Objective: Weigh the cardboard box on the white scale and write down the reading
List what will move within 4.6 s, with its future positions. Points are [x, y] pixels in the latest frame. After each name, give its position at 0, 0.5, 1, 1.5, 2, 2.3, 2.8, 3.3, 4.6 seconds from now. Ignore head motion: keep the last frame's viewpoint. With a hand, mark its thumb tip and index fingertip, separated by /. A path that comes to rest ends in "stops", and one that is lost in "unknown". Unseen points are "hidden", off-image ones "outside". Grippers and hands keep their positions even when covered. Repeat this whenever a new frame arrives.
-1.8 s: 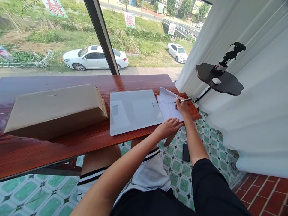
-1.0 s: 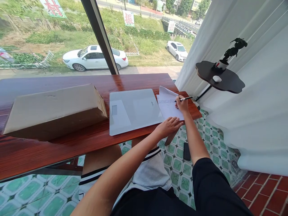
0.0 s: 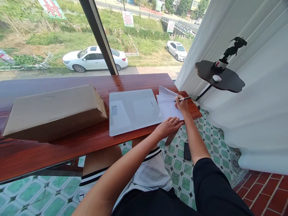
black pen: [183, 99] [183, 99] [189, 101] [175, 95] [171, 97] [171, 96] [172, 99] stops
left hand: [173, 127]/[182, 123] [173, 127]/[182, 123] [173, 127]/[182, 123] [173, 127]/[183, 123] [173, 128]/[182, 123] [174, 130]/[183, 124] [173, 134]/[183, 131] [151, 140]/[159, 141] unknown
right hand: [176, 96]/[177, 102] [176, 96]/[177, 102] [181, 94]/[181, 97] [178, 97]/[179, 94] [177, 98]/[177, 96] [176, 99]/[177, 97] [180, 96]/[180, 96] [181, 96]/[181, 96] [183, 95]/[180, 98]

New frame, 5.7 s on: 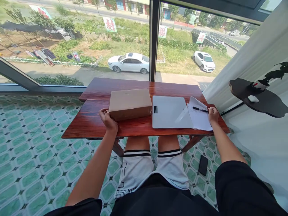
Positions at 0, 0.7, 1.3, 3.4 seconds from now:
left hand: [110, 111]/[105, 111] [106, 105]/[108, 106] [108, 111]/[105, 110] [108, 111]/[109, 106]
right hand: [211, 108]/[208, 110] [213, 108]/[209, 110] [213, 107]/[209, 109] [147, 102]/[150, 97]

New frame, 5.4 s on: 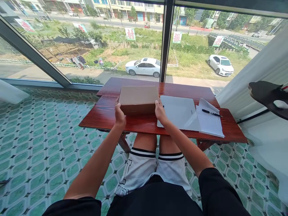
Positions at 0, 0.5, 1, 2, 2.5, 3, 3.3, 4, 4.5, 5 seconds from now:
brown cardboard box: [139, 100] [146, 93] [164, 91] [184, 99] [185, 103] [185, 103] stops
right hand: [157, 100]/[156, 96] [166, 96]/[164, 91] [185, 95]/[182, 90] [206, 104]/[200, 100] [205, 107]/[199, 104] [206, 108]/[200, 104] [206, 108]/[201, 105] [207, 109]/[200, 107] [207, 108]/[200, 108] [216, 107]/[216, 100]

